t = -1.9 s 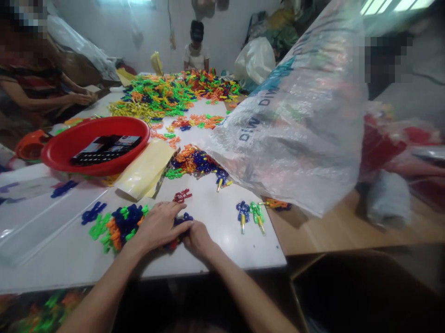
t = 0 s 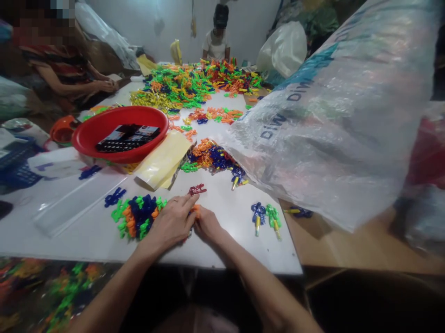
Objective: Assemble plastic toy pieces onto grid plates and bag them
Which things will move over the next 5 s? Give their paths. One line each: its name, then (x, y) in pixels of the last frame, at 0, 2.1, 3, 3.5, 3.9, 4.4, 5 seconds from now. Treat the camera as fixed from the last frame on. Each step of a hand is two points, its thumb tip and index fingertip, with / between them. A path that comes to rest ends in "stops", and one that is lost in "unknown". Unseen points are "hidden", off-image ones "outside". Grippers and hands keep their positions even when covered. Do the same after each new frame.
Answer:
clear plastic bag: (76, 201) (76, 201) (75, 208) (48, 184) outside (54, 229) (99, 221)
left hand: (192, 211)/(197, 197) (85, 203)/(87, 197) (94, 204)/(90, 202) (30, 162)/(32, 166) outside outside (25, 210)/(42, 197)

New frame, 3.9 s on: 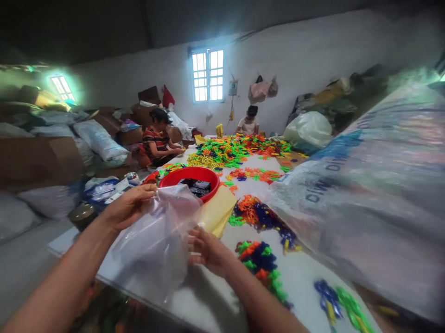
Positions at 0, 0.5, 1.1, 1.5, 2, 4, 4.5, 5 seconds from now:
grid plate filled with colorful toys: (261, 268) (261, 268) (261, 268) (261, 268) (261, 268) (263, 318) outside outside
clear plastic bag: (156, 242) (179, 248) (197, 251) (211, 266) (213, 281) (259, 297) outside outside
left hand: (156, 195)/(157, 192) (165, 214)/(169, 205) (172, 231)/(174, 225) (191, 249)/(187, 245) (193, 261)/(189, 270) (236, 274)/(241, 270) (249, 294)/(248, 288) outside
right hand: (198, 227)/(189, 232) (214, 235)/(209, 236) (225, 225)/(227, 230) (211, 245)/(215, 227) (213, 249)/(214, 233) (281, 289)/(273, 274) (279, 307)/(278, 313) unknown

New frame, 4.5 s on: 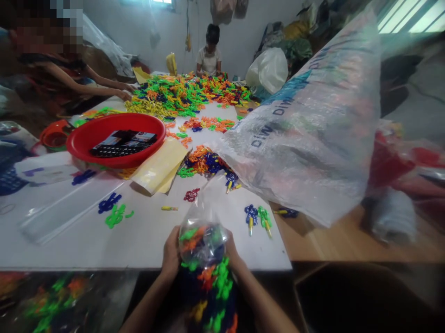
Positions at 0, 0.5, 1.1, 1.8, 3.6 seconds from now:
grid plate filled with colorful toys: (205, 276) (213, 289) (213, 283) (223, 285) hidden
clear plastic bag: (204, 254) (213, 275) (215, 281) (237, 330) hidden
left hand: (189, 234)/(189, 229) (192, 274)/(194, 273) (183, 287)/(187, 283) (167, 192)/(170, 201) unknown

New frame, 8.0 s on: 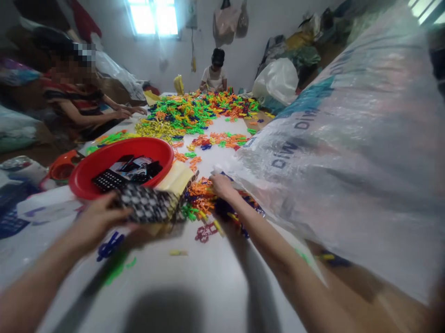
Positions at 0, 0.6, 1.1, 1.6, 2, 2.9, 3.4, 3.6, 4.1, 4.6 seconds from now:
black grid plate: hidden (221, 285) (223, 262) (224, 260) (225, 258) (226, 264) (238, 276) (224, 263) (231, 276) (232, 284)
bunch of orange toys: (203, 190) (224, 211) (210, 301) (224, 306) (218, 289) (198, 276) (205, 287) (199, 294) hidden hidden
blue toy with yellow tip: (286, 263) (286, 263) (286, 263) (286, 263) (286, 263) (285, 255) (221, 264) (209, 255) (213, 266) (217, 256)
right hand: (215, 183)/(213, 183) (208, 224)/(209, 223) (204, 299)/(203, 303) (211, 306)/(210, 301) (212, 293)/(210, 295) (271, 285)/(270, 266) (214, 282)/(219, 288) (206, 280)/(207, 283) (204, 278)/(202, 275) (205, 273)/(206, 275)

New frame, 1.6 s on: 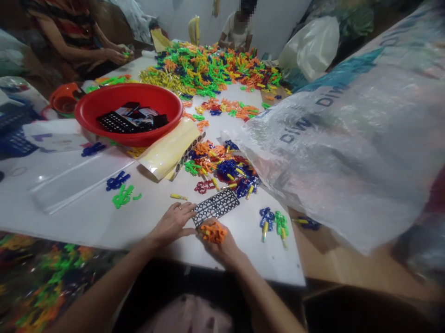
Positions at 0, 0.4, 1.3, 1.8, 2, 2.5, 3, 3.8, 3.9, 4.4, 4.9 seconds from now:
black grid plate: (216, 206) (217, 205) (217, 210) (229, 213) (219, 204) (223, 214) (224, 220) stops
bunch of orange toys: (212, 232) (208, 224) (193, 214) (200, 216) (194, 221) hidden hidden hidden hidden hidden hidden
blue toy with yellow tip: (266, 219) (266, 219) (266, 212) (213, 208) (203, 201) (205, 211) (210, 203) (188, 200) hidden hidden hidden
orange toy with yellow tip: hidden hidden hidden hidden hidden hidden hidden hidden hidden (216, 186) (234, 186)
left hand: (194, 229)/(197, 215) (193, 229)/(198, 216) (191, 216)/(198, 212) (203, 210)/(197, 192) (196, 211)/(194, 195) (193, 217)/(200, 192) (194, 213)/(192, 190) (199, 201)/(192, 185) (199, 200)/(196, 185) (194, 203)/(195, 193) (198, 203)/(198, 192)
right hand: (202, 231)/(202, 228) (203, 225)/(201, 227) (251, 227)/(253, 215) (207, 215)/(210, 220) (200, 215)/(200, 217) (198, 215)/(196, 214) (199, 211)/(200, 213) (195, 205)/(192, 205) (200, 191)/(199, 189) (227, 198)/(226, 196) (231, 192)/(232, 193)

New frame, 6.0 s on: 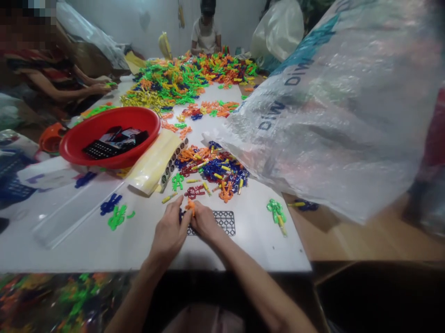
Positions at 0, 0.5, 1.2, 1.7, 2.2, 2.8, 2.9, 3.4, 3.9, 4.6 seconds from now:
orange toy with yellow tip: (191, 207) (188, 211) (182, 217) (182, 217) hidden hidden hidden hidden hidden hidden
blue toy with yellow tip: hidden (210, 170) (207, 172) (191, 234) (177, 222) hidden hidden hidden hidden hidden
blue toy with yellow tip: hidden hidden hidden (206, 179) (205, 173) (179, 218) (182, 217) hidden hidden hidden
left hand: (187, 209)/(182, 195) (185, 211)/(187, 198) (183, 209)/(185, 196) (191, 215)/(187, 200) (183, 212)/(180, 196) (187, 208)/(183, 195) (188, 210)/(183, 194) (181, 229)/(183, 214) (177, 215)/(179, 202) (176, 209)/(178, 199)
right hand: (187, 211)/(185, 211) (185, 216)/(184, 217) (215, 177)/(215, 175) (190, 238)/(183, 228) (216, 176)/(213, 177) (187, 225)/(182, 223) (186, 226)/(180, 221) (209, 193)/(207, 184) (189, 164)/(190, 167) (190, 193)/(192, 184)

